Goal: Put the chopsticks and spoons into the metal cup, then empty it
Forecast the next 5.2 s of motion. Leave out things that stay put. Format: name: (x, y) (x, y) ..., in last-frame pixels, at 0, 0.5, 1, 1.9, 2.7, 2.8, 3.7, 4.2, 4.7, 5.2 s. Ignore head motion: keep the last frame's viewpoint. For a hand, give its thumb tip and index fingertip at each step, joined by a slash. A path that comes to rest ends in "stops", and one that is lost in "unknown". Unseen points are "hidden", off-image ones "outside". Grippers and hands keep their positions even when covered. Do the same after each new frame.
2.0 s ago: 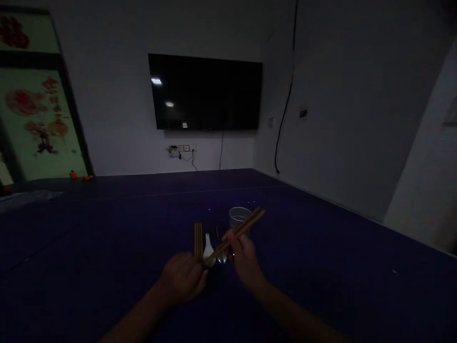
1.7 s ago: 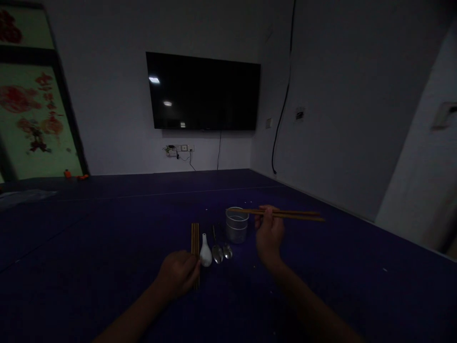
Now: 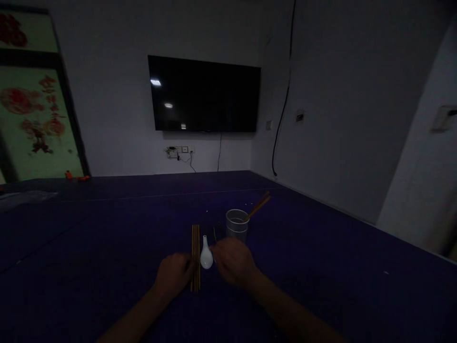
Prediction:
right hand: (217, 258)/(209, 253) (207, 270)/(206, 273) (205, 270)/(205, 274) (204, 273)/(208, 280) (204, 274)/(209, 280) (203, 273)/(208, 279) (202, 278)/(206, 282) stops

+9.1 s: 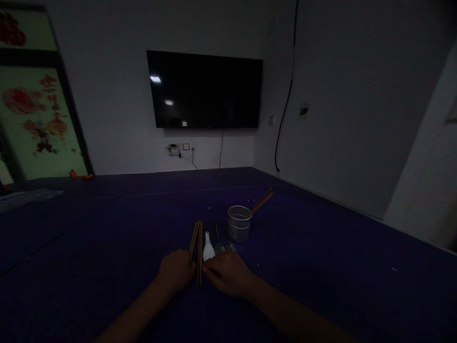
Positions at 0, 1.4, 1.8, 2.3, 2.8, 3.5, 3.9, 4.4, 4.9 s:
pair of wooden chopsticks: (191, 249) (195, 234) (230, 239) (276, 232) (259, 208) (256, 210) stops
left hand: (191, 262)/(187, 267) (192, 250)/(190, 256) (204, 261)/(202, 266) (198, 250)/(199, 238) (200, 255)/(201, 255) (201, 256)/(202, 257) (201, 258)/(198, 263) (202, 261)/(197, 267) (198, 262)/(192, 273)
right hand: (206, 272)/(208, 276) (208, 261)/(206, 263) (217, 238)/(210, 238) (259, 221)/(249, 223) (252, 206)/(247, 216) (247, 212)/(257, 209) (261, 211)/(266, 219) (205, 266)/(210, 273) (205, 265)/(211, 274)

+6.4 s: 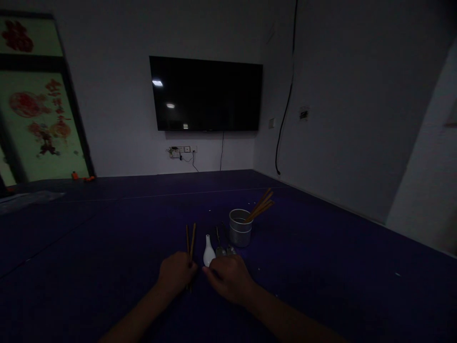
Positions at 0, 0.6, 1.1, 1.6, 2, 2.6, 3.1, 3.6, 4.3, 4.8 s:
pair of wooden chopsticks: (190, 252) (190, 249) (222, 240) (234, 253) (269, 237) (260, 211) stops
left hand: (192, 263)/(188, 271) (191, 262)/(188, 269) (201, 264)/(199, 270) (207, 272)/(206, 273) (203, 263)/(206, 247) (202, 263)/(206, 249) (203, 263)/(205, 255) (204, 264)/(205, 259) (203, 266)/(200, 274) (204, 265)/(201, 273)
right hand: (206, 268)/(212, 278) (206, 268)/(213, 278) (217, 251)/(216, 237) (225, 249)/(217, 257) (254, 229)/(246, 226) (253, 211)/(252, 217) (250, 214)/(250, 217) (266, 211)/(277, 204) (208, 270)/(207, 272) (206, 272)/(205, 249)

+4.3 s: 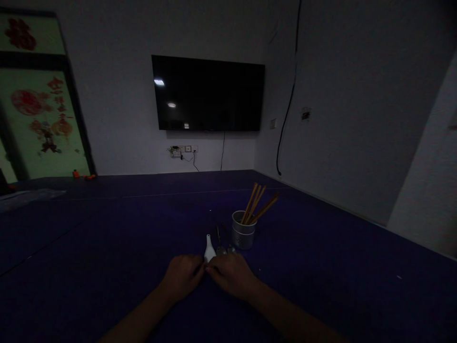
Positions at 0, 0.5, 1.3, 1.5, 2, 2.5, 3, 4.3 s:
white ceramic spoon: (210, 252) (210, 252) (208, 252) (206, 251) (202, 247) (203, 251) (195, 242) (201, 256)
left hand: (204, 266)/(200, 273) (205, 265)/(201, 272) (204, 265)/(201, 273) (204, 265)/(201, 272) (202, 267)/(202, 271) (203, 265)/(202, 272) (198, 250)/(201, 257) (199, 256)/(201, 260)
right hand: (209, 270)/(208, 272) (207, 271)/(205, 248) (208, 265)/(204, 248) (208, 264)/(201, 253) (208, 265)/(200, 259) (207, 264)/(204, 265) (209, 259)/(199, 252) (205, 267)/(206, 262)

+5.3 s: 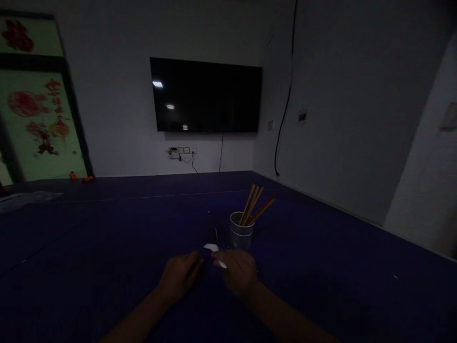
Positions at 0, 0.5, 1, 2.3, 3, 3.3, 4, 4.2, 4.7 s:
white ceramic spoon: (216, 254) (260, 219) (254, 220) (250, 222) (249, 222) hidden hidden hidden (246, 224)
right hand: (218, 261)/(209, 258) (264, 220)/(260, 222) (259, 216)/(253, 218) (246, 219)/(247, 227) (245, 220)/(247, 228) (244, 221)/(247, 230) (245, 219)/(249, 226) (245, 219)/(249, 226) (216, 256)/(223, 257)

